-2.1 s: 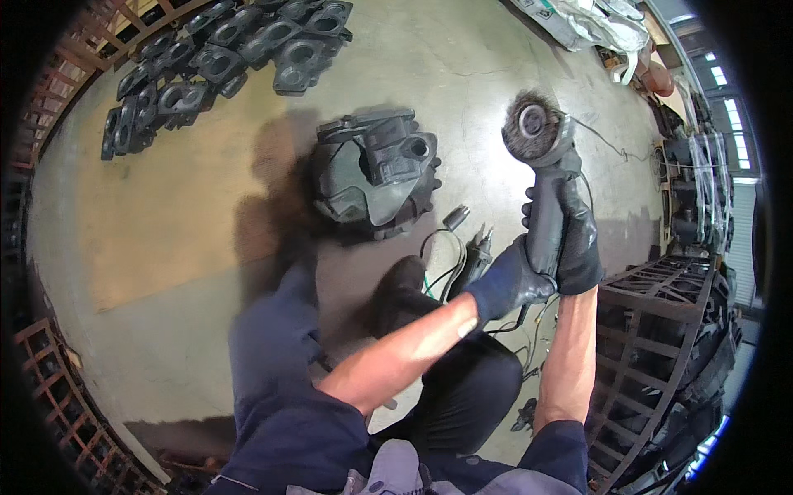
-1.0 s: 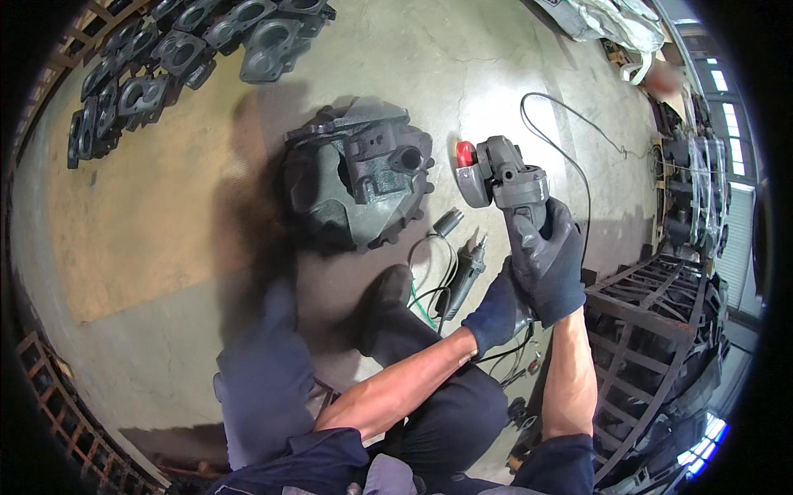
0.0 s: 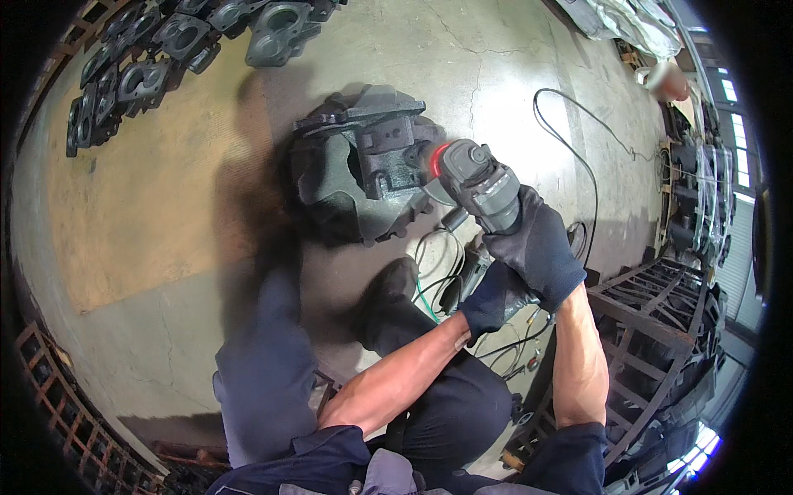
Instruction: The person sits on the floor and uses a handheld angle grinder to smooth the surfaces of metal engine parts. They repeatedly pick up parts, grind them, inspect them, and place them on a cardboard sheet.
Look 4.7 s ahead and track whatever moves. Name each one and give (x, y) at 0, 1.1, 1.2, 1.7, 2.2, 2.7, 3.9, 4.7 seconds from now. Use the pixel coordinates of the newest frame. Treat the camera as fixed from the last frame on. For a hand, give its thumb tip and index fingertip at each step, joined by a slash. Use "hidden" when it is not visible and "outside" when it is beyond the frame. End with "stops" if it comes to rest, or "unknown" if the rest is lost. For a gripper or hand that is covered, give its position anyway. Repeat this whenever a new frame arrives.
angle grinder with wire cup brush: (493, 205) (480, 197) (483, 200) (483, 199) (482, 196) (480, 193) (486, 187) (490, 194)
left hand: (533, 285)/(537, 259) (537, 274)/(539, 242) (539, 271)/(539, 243) (537, 269)/(538, 245) (530, 261)/(542, 243) (534, 266)/(540, 241) (530, 265)/(538, 238) (536, 283)/(540, 259)

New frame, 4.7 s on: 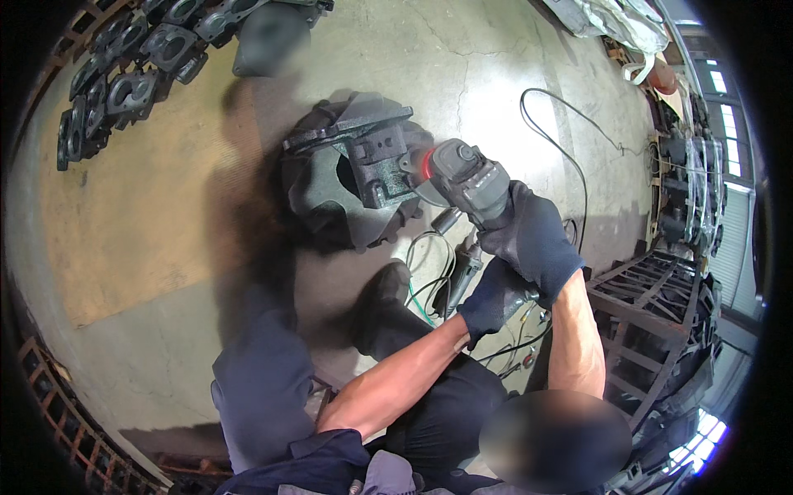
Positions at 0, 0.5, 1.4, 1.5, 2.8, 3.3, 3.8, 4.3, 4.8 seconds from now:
angle grinder with wire cup brush: (482, 200) (487, 200) (517, 218) (516, 219) (437, 190) stops
straight die grinder: (462, 270) (462, 270) (462, 270) (462, 270) (462, 270) (462, 270) (517, 257) (600, 273) (602, 300)
left hand: (530, 285)/(533, 262) (524, 284)/(528, 256) (524, 305)/(527, 276) (517, 312)/(514, 284) (436, 230)/(420, 215) (440, 231)/(422, 210) (439, 249)/(430, 226) (518, 313)/(513, 275) (552, 370)/(532, 350)
right hand: (487, 239)/(504, 203) (485, 236)/(502, 206) (509, 242)/(517, 219) (503, 238)/(517, 224) (447, 215)/(451, 221) (464, 247)/(473, 246) (455, 272)/(459, 275) (528, 275)/(525, 271) (580, 310)/(541, 293)

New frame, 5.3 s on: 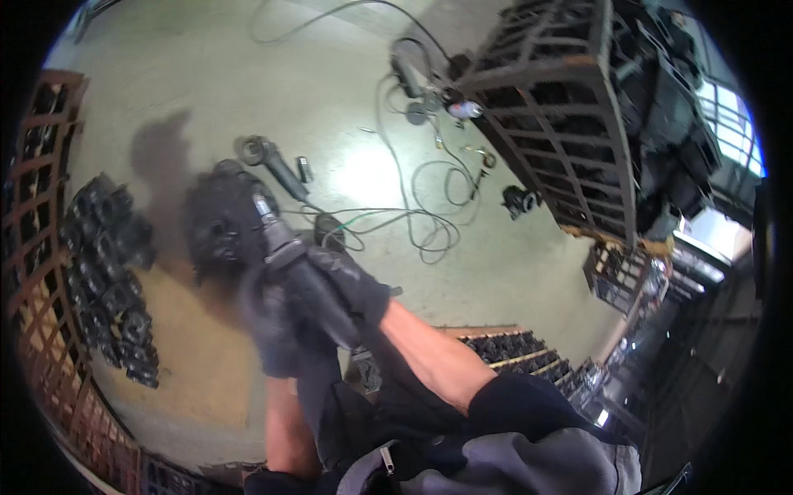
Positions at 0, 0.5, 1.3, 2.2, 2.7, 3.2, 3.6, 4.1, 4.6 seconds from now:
straight die grinder: (301, 272) (311, 189) (243, 222) (307, 186) (330, 196) (333, 204) (353, 209) (347, 213) (351, 216)
flat metal wrench: (477, 183) (477, 183) (477, 183) (473, 198) (450, 196) (418, 194) (384, 193) (363, 179) (364, 180)
thin black locking pin: hidden hidden hidden hidden (444, 172) (392, 189) (386, 186) (378, 183) (367, 178)
left hand: (275, 289)/(264, 265) (315, 173)/(303, 152) (243, 204)/(230, 181) (319, 182)/(301, 166) (340, 189)/(332, 176) (345, 202)/(335, 186) (360, 205)/(352, 186) (358, 200)/(347, 188) (355, 197)/(351, 188)
right hand: (315, 248)/(295, 259) (342, 197)/(337, 194) (447, 213)/(445, 213) (477, 181)/(479, 181) (450, 175)/(450, 171) (395, 190)/(392, 186) (387, 184)/(382, 176) (380, 181)/(378, 176) (378, 177)/(373, 172)

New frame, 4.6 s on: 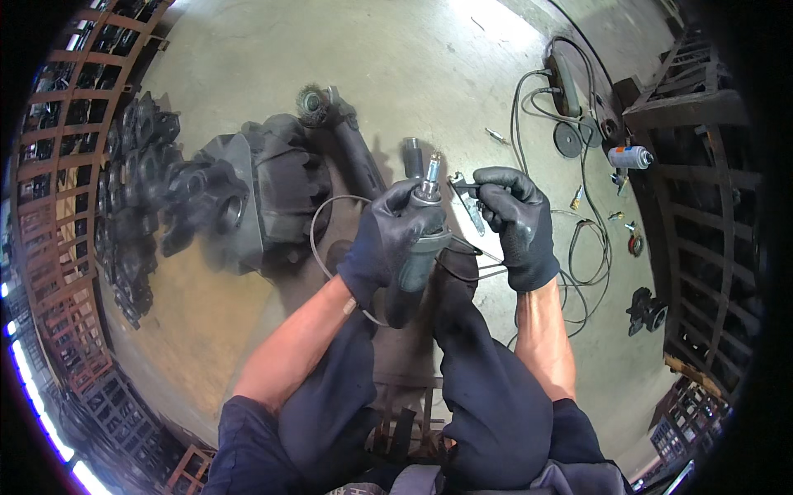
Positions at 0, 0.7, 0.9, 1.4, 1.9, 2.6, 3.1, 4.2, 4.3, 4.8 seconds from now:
straight die grinder: (418, 247) (421, 245) (423, 243) (424, 246) (423, 248) (424, 254) (439, 241) (429, 243) (432, 248) (415, 244)
thin black locking pin: (467, 186) (441, 186) (455, 192) (459, 185) (463, 177) (456, 207) hidden hidden hidden hidden
left hand: (434, 214)/(433, 198) (435, 216)/(434, 191) (436, 215)/(438, 188) (441, 225)/(443, 201) (433, 218)/(438, 192) (431, 211)/(439, 202) (463, 218)/(456, 223) (448, 238)/(443, 233) (446, 237)/(437, 235) (432, 232)/(429, 228)
right hand: (487, 190)/(480, 179) (454, 193)/(449, 183) (468, 199)/(465, 187) (452, 210)/(453, 188) (463, 202)/(462, 192) (467, 220)/(470, 208) (474, 221)/(467, 209) (473, 236)/(481, 228) (474, 230)/(481, 222) (445, 234)/(456, 232)

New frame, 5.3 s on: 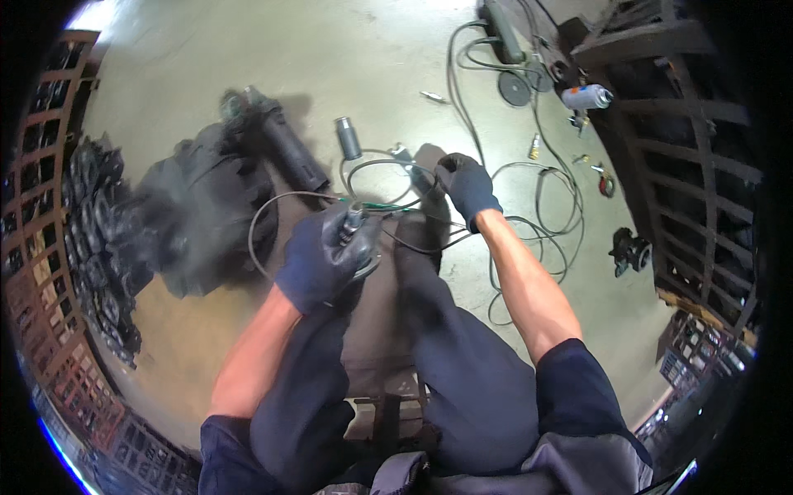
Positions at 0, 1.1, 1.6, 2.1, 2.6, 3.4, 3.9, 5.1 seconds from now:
straight die grinder: (349, 250) (323, 264) outside outside outside outside outside outside
flat metal wrench: (413, 171) (523, 172) hidden outside outside (479, 489) (493, 424) (384, 362)
thin black locking pin: hidden (376, 178) outside outside outside hidden hidden hidden
left hand: (371, 228)/(366, 234) (349, 208)/(346, 217) outside outside outside outside outside outside
right hand: (440, 169)/(443, 167) (522, 130)/(509, 128) unknown

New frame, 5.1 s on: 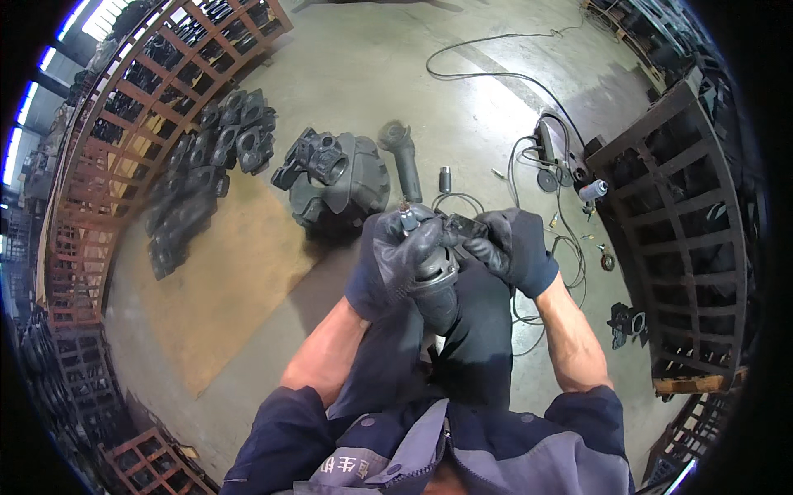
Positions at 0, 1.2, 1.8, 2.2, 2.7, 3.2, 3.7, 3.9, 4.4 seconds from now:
straight die grinder: (429, 270) (453, 205) (452, 215) (440, 223) (447, 226) (439, 226) stops
flat metal wrench: (463, 228) (474, 236) (492, 218) stops
left hand: (439, 224)/(443, 231) (465, 200)/(462, 200) (463, 208)/(456, 211) (451, 211)/(451, 214) (454, 215)/(454, 213) (453, 216)/(454, 218) (452, 202)/(448, 208) (442, 222)/(448, 208) (449, 222)/(457, 207)
right hand: (465, 247)/(477, 234) (474, 195)/(469, 202) (468, 208)/(464, 212) (459, 216)/(458, 214) (458, 197)/(458, 195) (453, 195)/(456, 191) (461, 202)/(459, 200) (466, 205)/(465, 202) (466, 187)/(460, 200)

